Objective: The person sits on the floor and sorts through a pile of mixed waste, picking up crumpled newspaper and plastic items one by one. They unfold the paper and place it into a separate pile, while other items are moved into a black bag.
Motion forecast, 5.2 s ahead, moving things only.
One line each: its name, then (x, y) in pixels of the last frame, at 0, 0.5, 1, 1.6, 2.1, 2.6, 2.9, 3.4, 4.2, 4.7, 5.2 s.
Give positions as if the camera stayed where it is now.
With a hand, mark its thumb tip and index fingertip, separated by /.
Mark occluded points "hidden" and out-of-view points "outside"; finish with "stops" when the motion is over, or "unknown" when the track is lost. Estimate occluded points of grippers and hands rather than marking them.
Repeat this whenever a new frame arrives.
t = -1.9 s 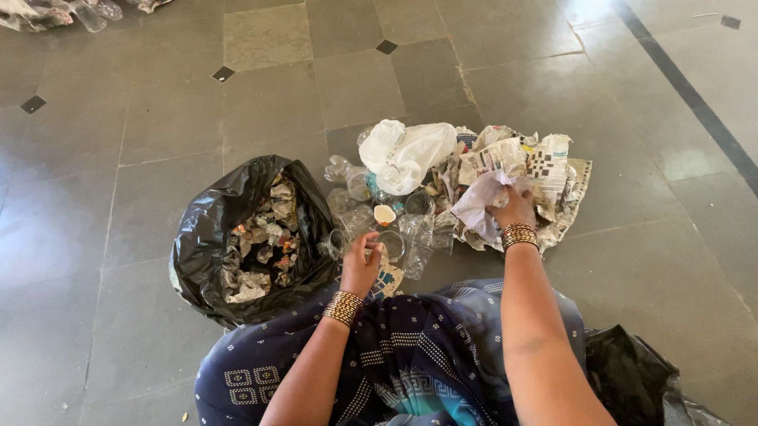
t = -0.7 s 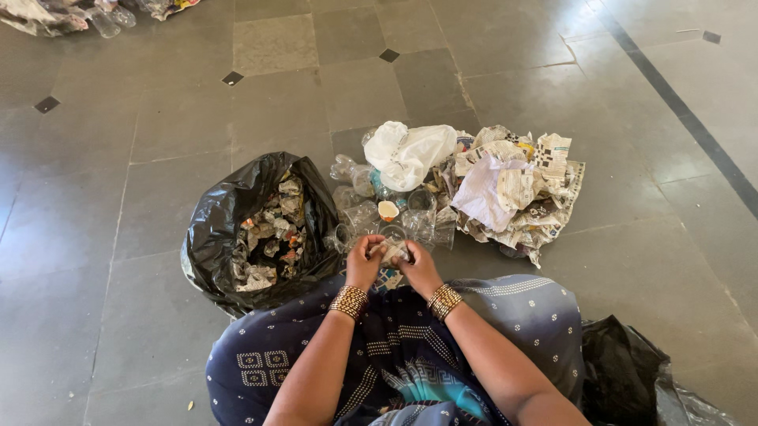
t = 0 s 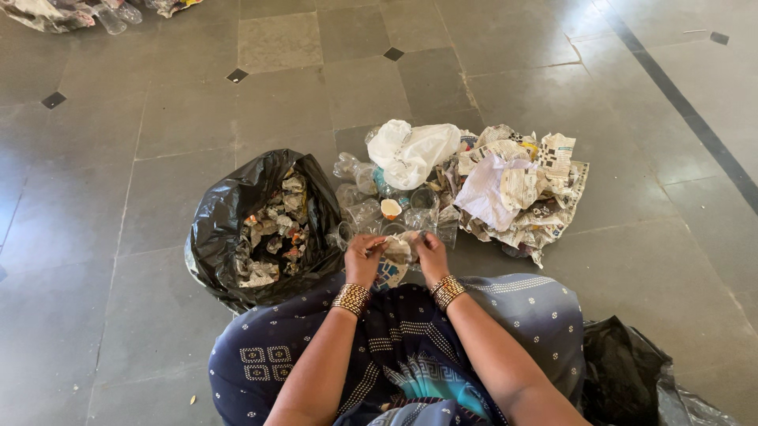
cream newspaper scrap with text: (398, 247) (415, 237) (391, 250) (387, 240) (384, 240) (383, 240) (380, 239) (423, 204) (531, 175) stops
left hand: (384, 247)/(383, 238) (396, 251)/(392, 249) (374, 242)/(378, 238) (367, 231)/(367, 221) (367, 230)/(364, 217) (366, 233)/(364, 216) (362, 230)/(361, 211) (349, 226)/(346, 215) (348, 222)/(347, 213) (275, 235)/(267, 234) (313, 235)/(296, 215)
right hand: (414, 236)/(411, 240) (437, 226)/(436, 223) (411, 242)/(403, 236) (408, 240)/(404, 221) (404, 245)/(397, 232) (401, 248)/(395, 229) (400, 248)/(394, 227) (439, 218)/(441, 200) (527, 204)/(563, 194) (517, 206)/(537, 187) (487, 206)/(495, 190)

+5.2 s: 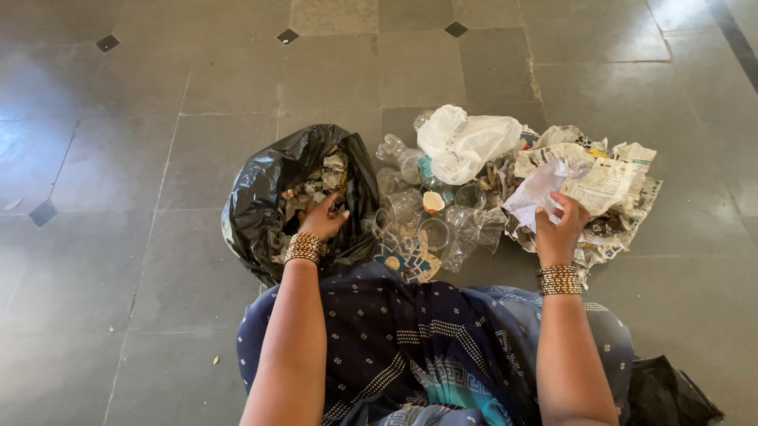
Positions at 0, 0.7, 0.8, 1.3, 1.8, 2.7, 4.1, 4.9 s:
newspaper scrap with portrait photo: hidden (364, 214) (385, 224) (431, 253) (434, 244) (422, 231) stops
left hand: (348, 216)/(333, 193) (362, 212)/(359, 208) (383, 226)/(380, 217) (427, 255)/(430, 236) (429, 249)/(426, 226) (416, 236)/(415, 238) (383, 214)/(375, 210) (378, 213)/(375, 209)
right hand: (540, 211)/(554, 194) (492, 221)/(493, 210) (475, 232)/(474, 221) (437, 257)/(433, 243) (455, 244)/(457, 236) (427, 258)/(431, 247) (454, 237)/(455, 219) (456, 236)/(453, 224)

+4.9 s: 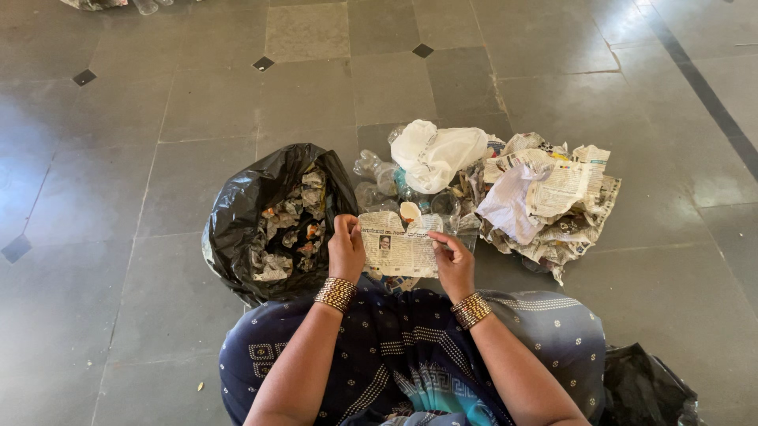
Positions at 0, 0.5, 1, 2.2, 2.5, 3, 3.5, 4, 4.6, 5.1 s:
newspaper scrap with portrait photo: (398, 246) (400, 247) (414, 233) (539, 167) (539, 173) (542, 177) (540, 175) (544, 182) stops
narrow newspaper strip: hidden hidden hidden hidden hidden hidden hidden hidden (321, 212) (404, 257)
left hand: (357, 227)/(354, 223) (355, 231)/(363, 220) (357, 229)/(359, 209) (370, 230)/(365, 217) (370, 229)/(364, 216) (357, 223)/(350, 210) (299, 220)/(299, 221) (324, 242)/(321, 231) (320, 219)/(318, 214) (402, 255)/(403, 253)
right hand: (434, 244)/(430, 233) (434, 244)/(431, 237) (451, 232)/(447, 225) (512, 192)/(526, 172) (504, 198)/(519, 178) (505, 203)/(521, 187) (515, 201)/(522, 188) (488, 235)/(486, 224) (470, 234)/(469, 226) (407, 258)/(408, 250)

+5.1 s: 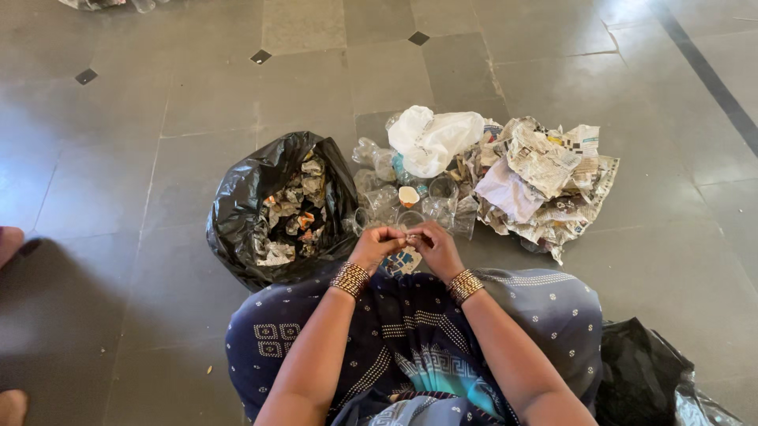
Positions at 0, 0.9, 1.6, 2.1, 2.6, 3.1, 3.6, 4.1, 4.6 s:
narrow newspaper strip: (406, 240) (417, 243) (396, 239) (400, 242) (394, 241) stops
left hand: (404, 238)/(404, 236) (408, 247)/(406, 247) (378, 235)/(381, 228) (391, 242)/(389, 238) (384, 239)/(384, 231) (374, 234)/(377, 228) (374, 238)/(384, 234) (377, 238)/(379, 229) (384, 242)/(382, 223)
right hand: (409, 240)/(410, 232) (434, 231)/(428, 232) (412, 246)/(404, 243) (408, 249)/(411, 247) (411, 248)/(402, 234) (416, 246)/(403, 236) (419, 245)/(407, 238) (413, 250)/(400, 243) (416, 246)/(405, 239)

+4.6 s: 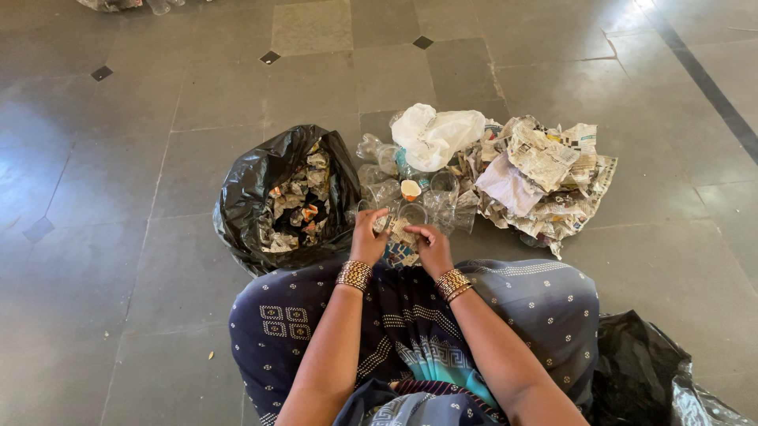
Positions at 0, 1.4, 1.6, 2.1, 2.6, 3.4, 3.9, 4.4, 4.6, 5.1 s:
narrow newspaper strip: (396, 228) (387, 229) (387, 229) (474, 174) (476, 165) stops
small crumpled newspaper scrap: hidden hidden hidden hidden hidden hidden (333, 198) (387, 225) (391, 230) (395, 226)
left hand: (387, 230)/(386, 212) (369, 220)/(368, 207) (366, 219)/(365, 208) (360, 216)/(357, 209) (301, 199)/(296, 199) (314, 222)/(315, 216) (335, 202)/(334, 190) (385, 231)/(383, 222) (389, 234)/(387, 225) (389, 220)/(387, 218)
right hand: (418, 236)/(407, 229) (410, 238)/(401, 231) (409, 237)/(402, 230) (486, 198)/(487, 182) (479, 196)/(482, 181) (469, 201)/(463, 194) (448, 201)/(441, 198) (397, 234)/(397, 219) (399, 235)/(397, 224) (400, 233)/(402, 224)

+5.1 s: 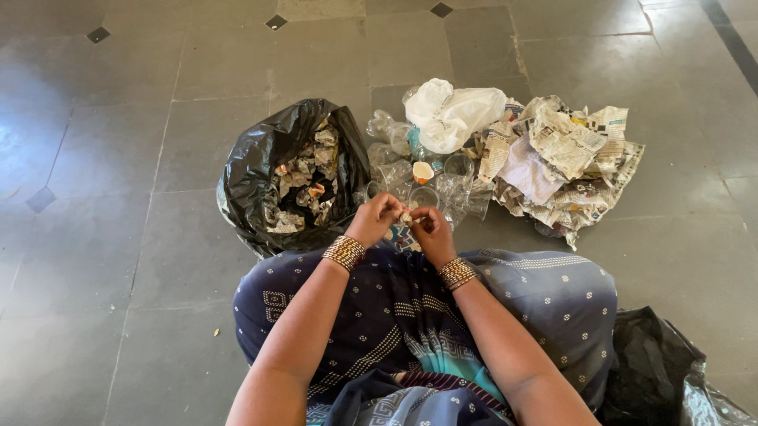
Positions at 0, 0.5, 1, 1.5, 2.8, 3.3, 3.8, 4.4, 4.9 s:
left hand: (399, 210)/(397, 208) (395, 209)/(396, 209) (382, 196)/(386, 202) (391, 213)/(386, 208) (398, 223)/(409, 212) (394, 213)/(401, 210) (398, 218)/(401, 208) (380, 207)/(394, 201) (390, 213)/(397, 198)
right hand: (410, 223)/(413, 215) (415, 218)/(414, 214) (418, 220)/(415, 213) (408, 224)/(411, 213) (420, 214)/(419, 214) (428, 213)/(425, 217) (413, 222)/(418, 197) (421, 218)/(413, 209) (414, 222)/(410, 211)

